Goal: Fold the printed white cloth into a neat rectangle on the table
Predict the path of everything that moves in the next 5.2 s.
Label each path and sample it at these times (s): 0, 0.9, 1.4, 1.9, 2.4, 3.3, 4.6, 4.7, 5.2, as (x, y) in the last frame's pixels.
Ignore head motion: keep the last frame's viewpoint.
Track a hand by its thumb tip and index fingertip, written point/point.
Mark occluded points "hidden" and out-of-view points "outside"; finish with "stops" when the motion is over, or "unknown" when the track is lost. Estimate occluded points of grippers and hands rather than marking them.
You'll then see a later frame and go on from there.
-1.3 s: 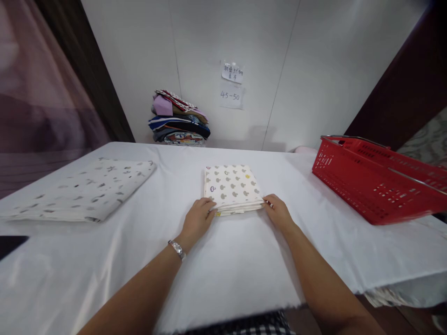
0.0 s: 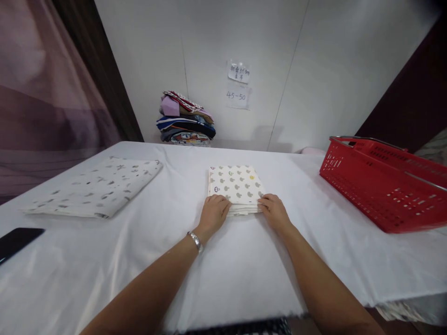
left hand: (230, 203)/(231, 208) (230, 211)/(230, 214) (230, 212)/(228, 217) (208, 198)/(208, 201) (211, 201)/(211, 200) (211, 207)/(211, 197) (213, 203)/(213, 199) (213, 203)/(210, 196) (213, 200)/(207, 195)
right hand: (260, 204)/(255, 202) (263, 207)/(258, 207) (249, 199)/(245, 195) (226, 205)/(223, 199) (217, 206)/(214, 209) (217, 209)/(212, 209) unknown

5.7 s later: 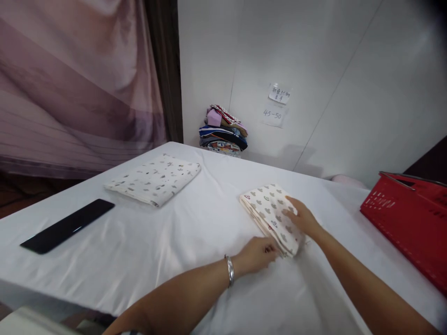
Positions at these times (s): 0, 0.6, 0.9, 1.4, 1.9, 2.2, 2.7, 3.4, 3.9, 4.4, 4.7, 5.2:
folded cream cloth with boat print: (274, 217) (282, 212) (283, 213) (275, 218) stops
left hand: (275, 253)/(277, 255) (240, 203)/(242, 193) (242, 200)/(249, 196) (235, 231)/(240, 219) (251, 238)/(261, 227) (256, 235)/(260, 228) (256, 232)/(259, 228) (253, 233)/(261, 228) (260, 234)/(264, 230) (260, 233)/(265, 231) (263, 237)/(266, 232) (263, 238)/(265, 231)
right hand: (287, 211)/(286, 198) (280, 244)/(274, 228) (287, 246)/(278, 231) (293, 256)/(286, 242) (274, 244)/(267, 233) (277, 243)/(268, 233) (290, 246)/(275, 234) (295, 253)/(274, 235) (285, 245)/(277, 234) (284, 245)/(276, 240) (285, 246)/(276, 239) (292, 248)/(282, 237)

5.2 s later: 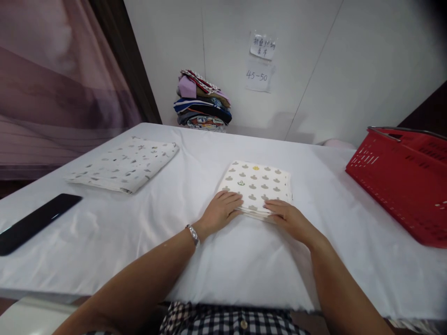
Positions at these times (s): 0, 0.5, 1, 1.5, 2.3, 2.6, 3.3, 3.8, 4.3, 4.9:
left hand: (242, 210)/(245, 203) (239, 207)/(243, 202) (239, 207)/(243, 204) (239, 208)/(243, 201) (245, 203)/(248, 194) (246, 205)/(249, 196) stops
right hand: (271, 215)/(261, 207) (278, 211)/(266, 207) (287, 220)/(269, 208) (287, 224)/(269, 208) (284, 186)/(280, 180) (288, 176)/(287, 179) (287, 175)/(286, 178) (289, 175)/(287, 173) (261, 186)/(263, 176) (267, 178)/(274, 170)

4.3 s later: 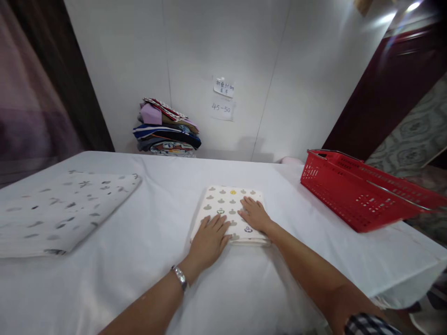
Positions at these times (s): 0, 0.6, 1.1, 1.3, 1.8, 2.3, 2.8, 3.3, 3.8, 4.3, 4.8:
left hand: (229, 236)/(231, 224) (230, 236)/(232, 226) (230, 237)/(232, 226) (229, 236)/(231, 225) (204, 220)/(203, 215) (210, 229)/(204, 215) (228, 243)/(228, 233) (229, 243)/(231, 240) (229, 246)/(229, 242) (219, 244)/(227, 240) (217, 245)/(228, 239)
right hand: (240, 210)/(241, 200) (244, 201)/(249, 192) (217, 199)/(220, 187) (217, 200)/(219, 190) (240, 212)/(238, 204) (262, 239)/(252, 231) (260, 235)/(252, 232) (257, 236)/(251, 235) (260, 239)/(253, 236) (270, 235)/(263, 231) (271, 236)/(265, 231)

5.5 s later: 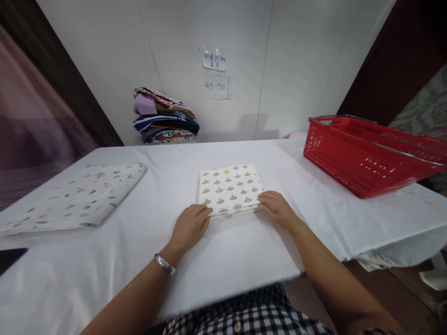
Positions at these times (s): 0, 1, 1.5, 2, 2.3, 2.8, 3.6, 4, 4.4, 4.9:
folded cream cloth with boat print: (230, 190) (231, 192) (231, 192) (232, 192) (232, 192) (231, 191) (231, 191) (233, 190) (224, 190) (221, 190)
left hand: (207, 216)/(214, 211) (207, 220)/(211, 213) (209, 221)/(212, 214) (208, 219)/(212, 217) (206, 194)/(202, 186) (208, 194)/(201, 183) (207, 193)/(202, 182) (208, 193)/(203, 182) (197, 188)/(191, 175) (194, 187)/(191, 179)
right hand: (261, 205)/(257, 202) (264, 204)/(256, 200) (263, 208)/(255, 201) (245, 219)/(232, 210) (223, 209)/(218, 194) (211, 189)/(212, 178) (233, 176)/(236, 168) (246, 172)/(249, 166) (251, 185)/(256, 175) (248, 184)/(251, 181)

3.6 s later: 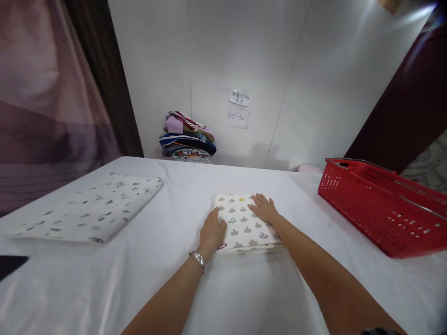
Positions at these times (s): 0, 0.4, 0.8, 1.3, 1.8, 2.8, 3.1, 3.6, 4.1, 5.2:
folded cream cloth with boat print: (246, 221) (247, 221) (239, 220) (235, 218) (235, 219) (235, 219) (234, 219) (235, 220) stops
left hand: (222, 220)/(218, 208) (222, 221)/(218, 208) (212, 213)/(208, 198) (209, 212)/(207, 202) (209, 212)/(206, 203) (209, 207)/(207, 204) stops
right hand: (249, 205)/(251, 196) (263, 203)/(265, 196) (267, 219)/(272, 208) (264, 217)/(267, 213) (261, 212)/(265, 216) (262, 206)/(264, 212) (262, 198)/(263, 203) (265, 200)/(265, 205) (264, 194)/(263, 198) (267, 220)/(270, 216)

